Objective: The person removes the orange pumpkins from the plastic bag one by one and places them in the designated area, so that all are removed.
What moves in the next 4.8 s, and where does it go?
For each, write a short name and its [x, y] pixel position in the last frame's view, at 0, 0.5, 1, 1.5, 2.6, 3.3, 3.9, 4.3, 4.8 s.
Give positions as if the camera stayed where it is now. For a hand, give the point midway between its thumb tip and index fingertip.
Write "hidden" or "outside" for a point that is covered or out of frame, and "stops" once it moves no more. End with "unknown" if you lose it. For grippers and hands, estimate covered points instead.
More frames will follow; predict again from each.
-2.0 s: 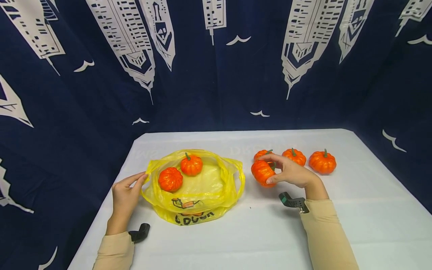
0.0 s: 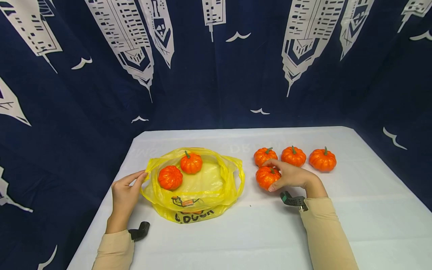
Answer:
right hand: [270, 178] [271, 180] [272, 182] [273, 182] [275, 168] [251, 171] [240, 171] [229, 166] [208, 161]

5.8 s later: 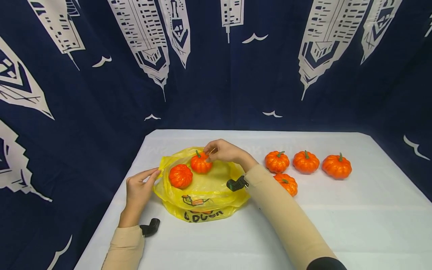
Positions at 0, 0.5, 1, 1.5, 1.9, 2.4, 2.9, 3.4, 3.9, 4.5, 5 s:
right hand: [210, 157] [207, 156] [208, 158] [207, 162] [206, 163] [204, 164] [205, 166] [207, 166] stops

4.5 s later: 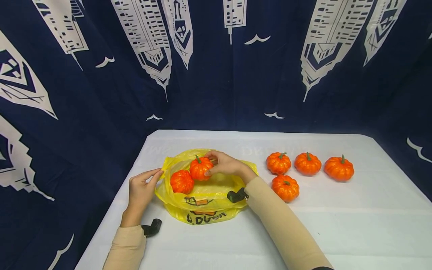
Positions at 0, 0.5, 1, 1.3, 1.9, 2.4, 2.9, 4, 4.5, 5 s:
small orange pumpkin: [201, 168] [202, 167] [200, 170] [202, 174] [209, 183] [216, 184] [227, 182] [259, 174] [272, 170] [286, 167]
right hand: [209, 166] [210, 164] [208, 168] [210, 170] [217, 178] [224, 181] [236, 179] [269, 170] [283, 166] [295, 164]

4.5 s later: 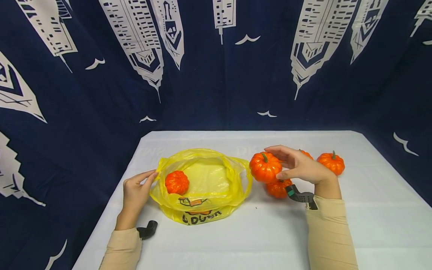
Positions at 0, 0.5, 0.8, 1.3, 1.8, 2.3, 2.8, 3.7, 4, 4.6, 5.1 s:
small orange pumpkin: [265, 167] [279, 164] [287, 163] [297, 165] [308, 167] [309, 171] [312, 174] [310, 180] stops
right hand: [275, 163] [287, 161] [297, 160] [306, 163] [316, 164] [320, 167] [323, 171] [318, 177] stops

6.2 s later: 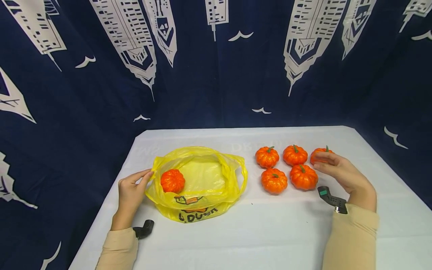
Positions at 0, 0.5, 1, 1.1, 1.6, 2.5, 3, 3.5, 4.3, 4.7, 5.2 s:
right hand: [317, 159] [304, 151] [280, 150] [276, 151] [259, 156] [224, 165] [204, 166] [196, 167] [187, 172] [184, 175] [179, 178]

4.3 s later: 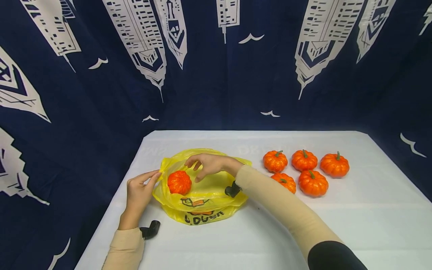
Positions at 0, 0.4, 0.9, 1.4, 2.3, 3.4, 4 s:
right hand: [195, 173] [191, 176] [187, 179] [183, 181] [185, 182] [187, 185] [190, 181]

